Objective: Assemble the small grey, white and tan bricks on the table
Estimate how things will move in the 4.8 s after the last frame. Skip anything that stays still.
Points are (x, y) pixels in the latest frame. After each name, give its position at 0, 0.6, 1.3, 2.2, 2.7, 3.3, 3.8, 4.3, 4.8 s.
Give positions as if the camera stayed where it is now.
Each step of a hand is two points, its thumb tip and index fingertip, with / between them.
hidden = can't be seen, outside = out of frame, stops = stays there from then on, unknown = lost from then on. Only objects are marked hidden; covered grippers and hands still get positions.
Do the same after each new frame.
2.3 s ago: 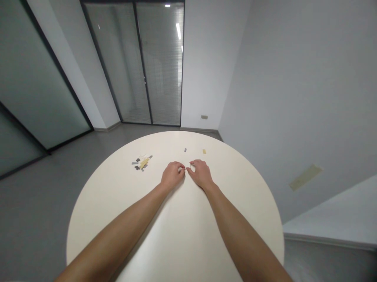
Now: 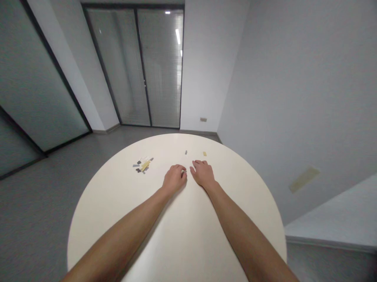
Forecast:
long tan brick: (146, 164) (146, 164) (146, 164) hidden hidden (194, 171) (188, 171) stops
left hand: (185, 173)/(187, 171) (184, 172)/(186, 171) (184, 173)/(186, 170) (168, 167)/(161, 164) (181, 172)/(182, 167) (186, 178)/(196, 170) (183, 173)/(186, 168) (184, 174)/(186, 174) (184, 173)/(186, 173)
right hand: (192, 167)/(193, 163) (193, 158)/(195, 155) (194, 162)/(197, 156) (197, 172)/(197, 166) (197, 172)/(197, 167) (193, 172)/(192, 170) stops

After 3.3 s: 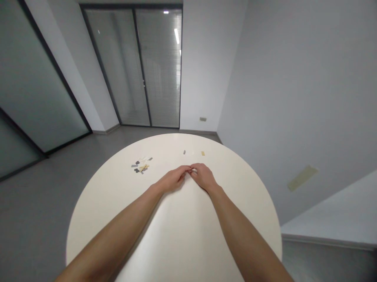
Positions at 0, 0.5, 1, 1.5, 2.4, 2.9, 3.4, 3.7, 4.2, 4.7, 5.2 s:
left hand: (183, 176)/(192, 169) (180, 172)/(183, 167) (181, 173)/(183, 172) stops

